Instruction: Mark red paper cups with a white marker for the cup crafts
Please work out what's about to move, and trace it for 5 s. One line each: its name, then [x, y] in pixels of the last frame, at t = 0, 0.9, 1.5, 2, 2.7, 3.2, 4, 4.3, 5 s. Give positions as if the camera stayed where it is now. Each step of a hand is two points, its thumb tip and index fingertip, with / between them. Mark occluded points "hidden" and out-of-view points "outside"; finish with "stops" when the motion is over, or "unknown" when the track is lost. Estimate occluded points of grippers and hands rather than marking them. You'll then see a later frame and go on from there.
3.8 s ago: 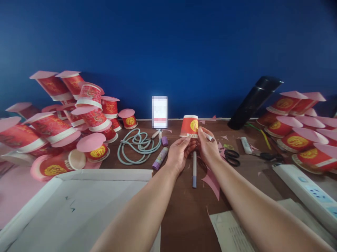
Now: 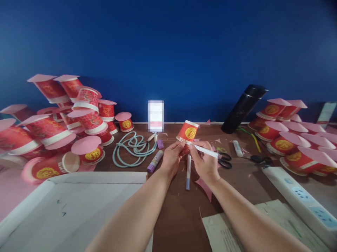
red paper cup with gold emblem: [188, 132] [190, 135] [191, 136] stops

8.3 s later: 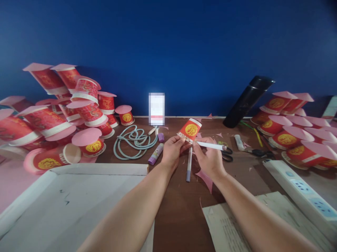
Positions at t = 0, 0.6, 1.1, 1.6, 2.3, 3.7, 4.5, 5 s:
right hand: [195, 143]/[196, 142] [197, 142]/[199, 140] [198, 141]/[199, 140] [197, 142]/[198, 140] [195, 143]/[196, 143] [205, 139]/[206, 130] [196, 145]/[197, 142] [195, 144]/[196, 143]

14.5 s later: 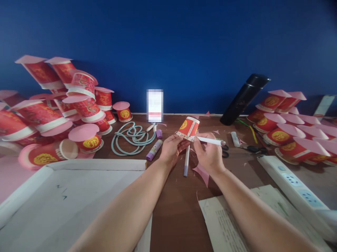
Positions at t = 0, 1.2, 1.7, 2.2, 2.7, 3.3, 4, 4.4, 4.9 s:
left hand: [183, 136]/[183, 137] [188, 135]/[187, 138] [190, 138]/[186, 139] [189, 137]/[185, 139] [189, 137]/[186, 138] [190, 137]/[185, 138] [189, 137]/[185, 138] stops

